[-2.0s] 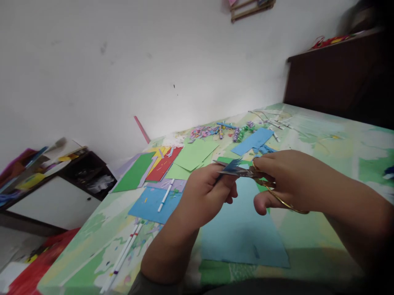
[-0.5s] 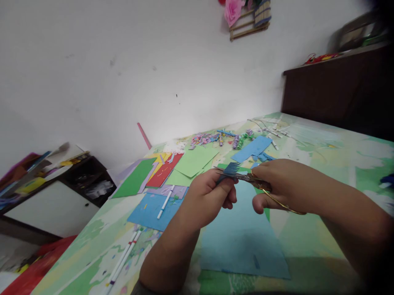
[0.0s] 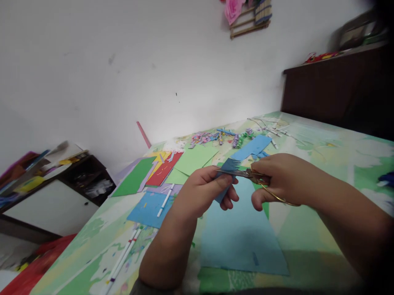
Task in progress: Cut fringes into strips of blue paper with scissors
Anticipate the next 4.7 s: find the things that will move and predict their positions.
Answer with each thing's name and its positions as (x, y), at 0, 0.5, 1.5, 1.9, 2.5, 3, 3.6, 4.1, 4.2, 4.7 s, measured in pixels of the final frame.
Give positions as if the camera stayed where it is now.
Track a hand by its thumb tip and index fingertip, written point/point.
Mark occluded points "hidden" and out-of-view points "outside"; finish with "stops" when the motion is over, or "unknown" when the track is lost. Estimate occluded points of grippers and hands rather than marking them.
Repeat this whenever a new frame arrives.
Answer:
left hand: (235, 175)/(235, 183) (231, 170)/(234, 178) (234, 171)/(237, 180) (232, 172)/(235, 188) (233, 176)/(236, 186) (229, 173)/(234, 193) (230, 174)/(232, 188) (233, 173)/(233, 190) (231, 173)/(233, 194) (233, 178)/(237, 196)
right hand: (246, 207)/(266, 185) (245, 195)/(260, 183) (246, 198)/(264, 187) (245, 201)/(266, 186) (244, 207)/(263, 185) (245, 203)/(264, 188) (241, 206)/(263, 186) (244, 208)/(261, 186) (244, 207)/(261, 186) (242, 211)/(260, 189)

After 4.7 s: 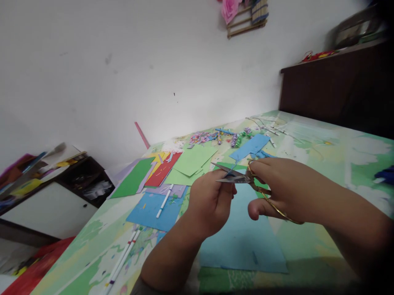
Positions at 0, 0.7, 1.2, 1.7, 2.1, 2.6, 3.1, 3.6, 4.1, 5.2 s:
fringed blue paper strip: (229, 175) (228, 170) (228, 171) (228, 168) (226, 167) (227, 169) (228, 171) (230, 169) (229, 170) (232, 175)
left hand: (230, 178)/(235, 196) (227, 177)/(231, 196) (231, 177)/(230, 197) (230, 176)/(233, 193) (229, 179)/(235, 188) (231, 182)/(237, 190) (234, 182)/(236, 194) (234, 176)/(237, 186) (237, 179)/(237, 195) (231, 182)/(234, 201)
right hand: (240, 211)/(258, 188) (236, 208)/(255, 184) (242, 211)/(257, 187) (238, 205)/(254, 184) (236, 200)/(252, 181) (237, 206)/(252, 182) (239, 205)/(257, 183) (240, 205)/(262, 185) (242, 210)/(253, 188) (238, 203)/(254, 186)

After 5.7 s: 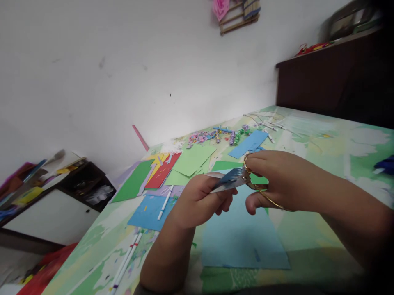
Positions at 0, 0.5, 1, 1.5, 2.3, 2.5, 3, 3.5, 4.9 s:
fringed blue paper strip: (229, 177) (226, 174) (230, 178) (230, 176) (230, 176) (225, 170) (231, 175) (231, 173) (231, 171)
left hand: (234, 186)/(232, 204) (232, 179)/(229, 205) (229, 186)/(234, 203) (229, 185)/(235, 202) (233, 184)/(234, 207) (230, 178)/(234, 200) (232, 182)/(236, 203) (235, 180)/(234, 202) (232, 182)/(237, 195)
right hand: (240, 210)/(253, 184) (239, 206)/(248, 180) (242, 214)/(253, 188) (239, 207)/(257, 187) (246, 212)/(257, 185) (245, 206)/(257, 181) (245, 216)/(257, 187) (244, 208)/(263, 186) (247, 207)/(259, 184)

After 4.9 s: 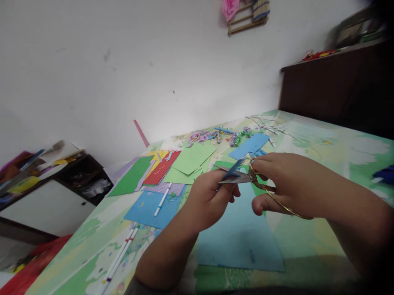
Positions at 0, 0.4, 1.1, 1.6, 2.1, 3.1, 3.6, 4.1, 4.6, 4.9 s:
fringed blue paper strip: (232, 170) (231, 173) (230, 168) (229, 162) (230, 166) (228, 163) (227, 167) (227, 164) (226, 161) (227, 165)
left hand: (232, 182)/(237, 195) (231, 180)/(236, 199) (235, 177)/(234, 190) (233, 173)/(232, 184) (232, 174)/(234, 186) (230, 175)/(229, 191) (228, 178)/(230, 190) (229, 179)/(230, 185) (228, 172)/(230, 182) (231, 174)/(234, 188)
right hand: (246, 208)/(259, 185) (244, 207)/(259, 188) (241, 205)/(265, 189) (242, 197)/(262, 180) (242, 198)/(261, 185) (241, 199)/(257, 183) (238, 202)/(256, 189) (236, 210)/(258, 187) (240, 198)/(260, 182) (241, 201)/(258, 185)

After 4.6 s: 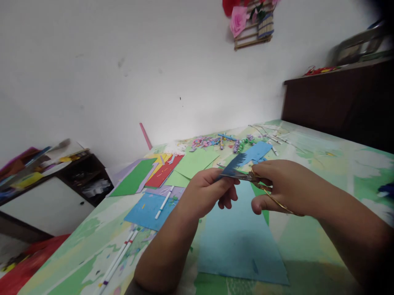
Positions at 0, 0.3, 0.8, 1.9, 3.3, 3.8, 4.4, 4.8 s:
gold-handled scissors: (253, 178) (252, 181) (253, 185) (249, 185) (250, 184) (252, 188) (250, 183) (251, 184)
fringed blue paper strip: (233, 166) (234, 170) (235, 174) (234, 180) (236, 178) (240, 182) (234, 176) (236, 180)
left hand: (234, 177)/(235, 187) (237, 179)/(240, 193) (236, 185)/(235, 198) (232, 191)/(237, 204) (231, 190)/(237, 206) (237, 193)/(240, 207) (236, 187)/(235, 205) (233, 190)/(237, 209)
right hand: (245, 204)/(264, 189) (245, 207)/(263, 192) (246, 213)/(264, 197) (242, 221)/(255, 196) (243, 219)/(257, 195) (241, 222)/(250, 196) (241, 214)/(254, 192) (243, 221)/(253, 193)

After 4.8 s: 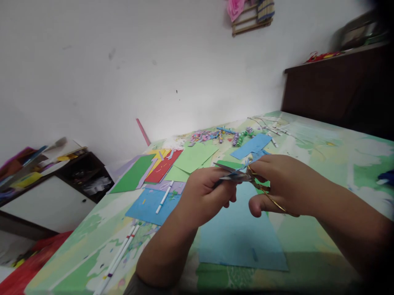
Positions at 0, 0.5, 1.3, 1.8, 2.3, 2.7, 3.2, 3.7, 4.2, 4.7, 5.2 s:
fringed blue paper strip: (235, 172) (238, 171) (234, 164) (238, 165) (235, 161) (236, 162) (233, 164) (235, 160) (237, 164) (234, 164) (236, 158)
left hand: (232, 183)/(237, 201) (240, 180)/(241, 190) (232, 178)/(234, 194) (234, 180)/(236, 192) (230, 179)/(235, 195) (230, 181)/(235, 197) (232, 180)/(238, 182) (235, 172)/(238, 187) (231, 175)/(236, 193) (235, 181)/(232, 192) (226, 178)/(228, 191)
right hand: (242, 213)/(253, 185) (246, 212)/(262, 185) (241, 204)/(258, 186) (241, 209)/(261, 184) (240, 204)/(254, 181) (239, 209)/(257, 184) (239, 203)/(262, 180) (241, 199)/(252, 183) (239, 202)/(256, 186) (233, 207)/(251, 187) (234, 206)/(251, 188)

